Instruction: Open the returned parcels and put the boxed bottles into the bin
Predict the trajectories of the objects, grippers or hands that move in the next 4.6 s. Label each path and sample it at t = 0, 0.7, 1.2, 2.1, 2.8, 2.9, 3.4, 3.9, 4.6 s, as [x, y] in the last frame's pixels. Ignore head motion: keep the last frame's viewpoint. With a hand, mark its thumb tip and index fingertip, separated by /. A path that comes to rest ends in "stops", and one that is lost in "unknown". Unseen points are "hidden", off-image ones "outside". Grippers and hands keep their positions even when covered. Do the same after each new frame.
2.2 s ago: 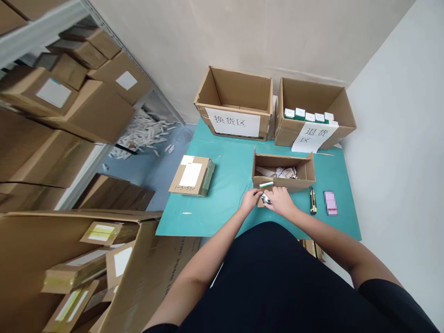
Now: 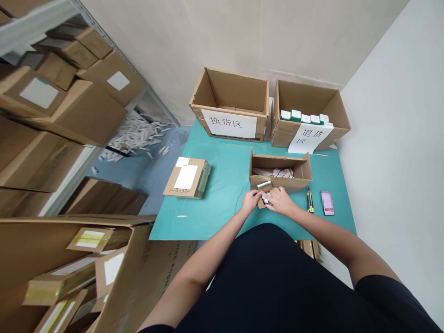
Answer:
small green and white product box: [265, 197] [265, 197] [270, 195] [271, 197] [270, 198] [270, 198] [269, 198] [273, 203] [300, 120]
left hand: [262, 192]/[261, 196] [262, 192]/[261, 197] [267, 190]/[266, 192] [267, 206]/[266, 192] [266, 207]/[267, 199] [266, 209]/[268, 201] [267, 207]/[265, 191] [267, 213]/[269, 193] [292, 131]/[295, 105]
right hand: [266, 206]/[262, 192] [266, 206]/[266, 197] [273, 197]/[270, 192] [276, 200]/[274, 198] [275, 203]/[274, 200] [276, 202]/[275, 200] [271, 205]/[273, 193] [277, 214]/[277, 189] [301, 132]/[307, 107]

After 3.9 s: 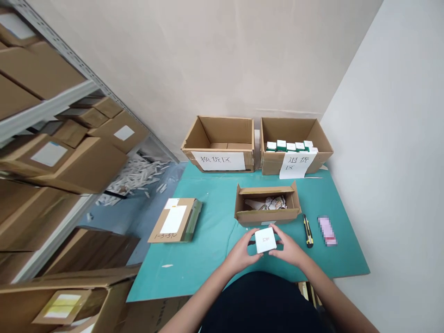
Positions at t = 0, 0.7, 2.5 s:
small green and white product box: [265, 240] [278, 156] hidden
left hand: [259, 255]/[260, 229] [271, 167]/[271, 143] [271, 138]/[271, 136]
right hand: [270, 254]/[269, 224] [280, 167]/[282, 144] [264, 134]/[265, 132]

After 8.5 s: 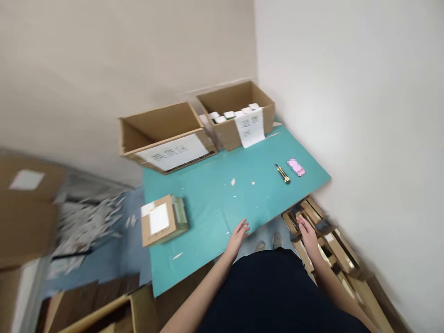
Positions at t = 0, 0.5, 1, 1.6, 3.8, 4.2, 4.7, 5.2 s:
small taped cardboard parcel with white labels: [164, 219] [164, 219] [164, 219] [171, 222] [239, 199] stops
left hand: [246, 224]/[246, 220] [207, 253]/[206, 249] [162, 258]/[165, 255] [165, 240]/[167, 238] [221, 201]/[220, 198] [223, 207]/[222, 206] [221, 211]/[219, 206] [223, 205]/[222, 205]
right hand: [300, 224]/[297, 217] [253, 205]/[251, 202] [178, 203]/[181, 200] [184, 205]/[185, 201] [253, 184]/[251, 185] [251, 189]/[252, 187] [256, 186]/[254, 188] unknown

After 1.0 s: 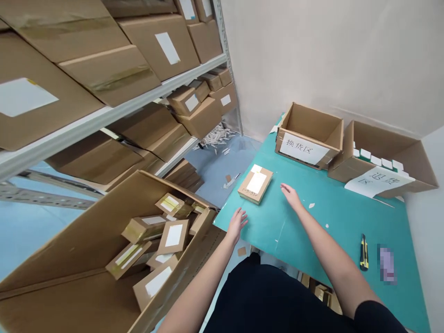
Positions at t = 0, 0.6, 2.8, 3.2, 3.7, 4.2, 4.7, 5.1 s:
small taped cardboard parcel with white labels: [255, 184] [258, 189] [313, 230] [310, 227] [309, 229] [310, 230] [310, 232] [308, 236]
left hand: [242, 210]/[241, 207] [249, 198]/[248, 195] [302, 216]/[299, 210] [296, 220]/[291, 214] [294, 222]/[292, 215] [300, 220]/[294, 215] [295, 220]/[292, 219] [301, 220]/[295, 218]
right hand: [280, 188]/[279, 185] [273, 186]/[274, 183] [337, 233]/[329, 227] [329, 233]/[326, 229] [335, 236]/[328, 232] unknown

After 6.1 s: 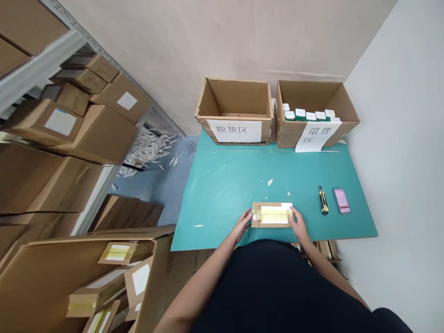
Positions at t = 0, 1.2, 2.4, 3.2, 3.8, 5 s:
small taped cardboard parcel with white labels: [272, 215] [279, 206] [273, 208] [279, 208] [274, 205] [282, 206]
left hand: [252, 212]/[252, 208] [264, 212]/[262, 203] [256, 213]/[251, 205] [259, 209]/[256, 206] [261, 211]/[258, 204] [266, 214]/[261, 208]
right hand: [289, 216]/[289, 208] [289, 206]/[292, 195] [292, 207]/[291, 201] [296, 211]/[293, 206] [285, 209]/[287, 195] [297, 208]/[297, 199]

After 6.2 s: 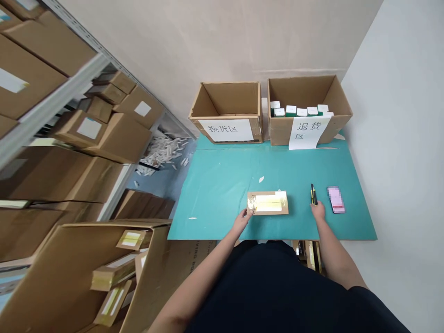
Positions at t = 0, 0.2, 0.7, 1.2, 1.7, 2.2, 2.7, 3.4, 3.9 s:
yellow and black utility knife: [310, 196] [310, 196] [274, 203] [263, 205] [262, 203] [261, 204] [261, 204] stops
left hand: [253, 210]/[250, 209] [254, 210]/[252, 209] [257, 210]/[256, 209] [257, 209]/[256, 207] [257, 208]/[256, 206] [257, 207]/[257, 206] [256, 205]/[256, 204] [255, 208]/[252, 203] [255, 208]/[250, 199]

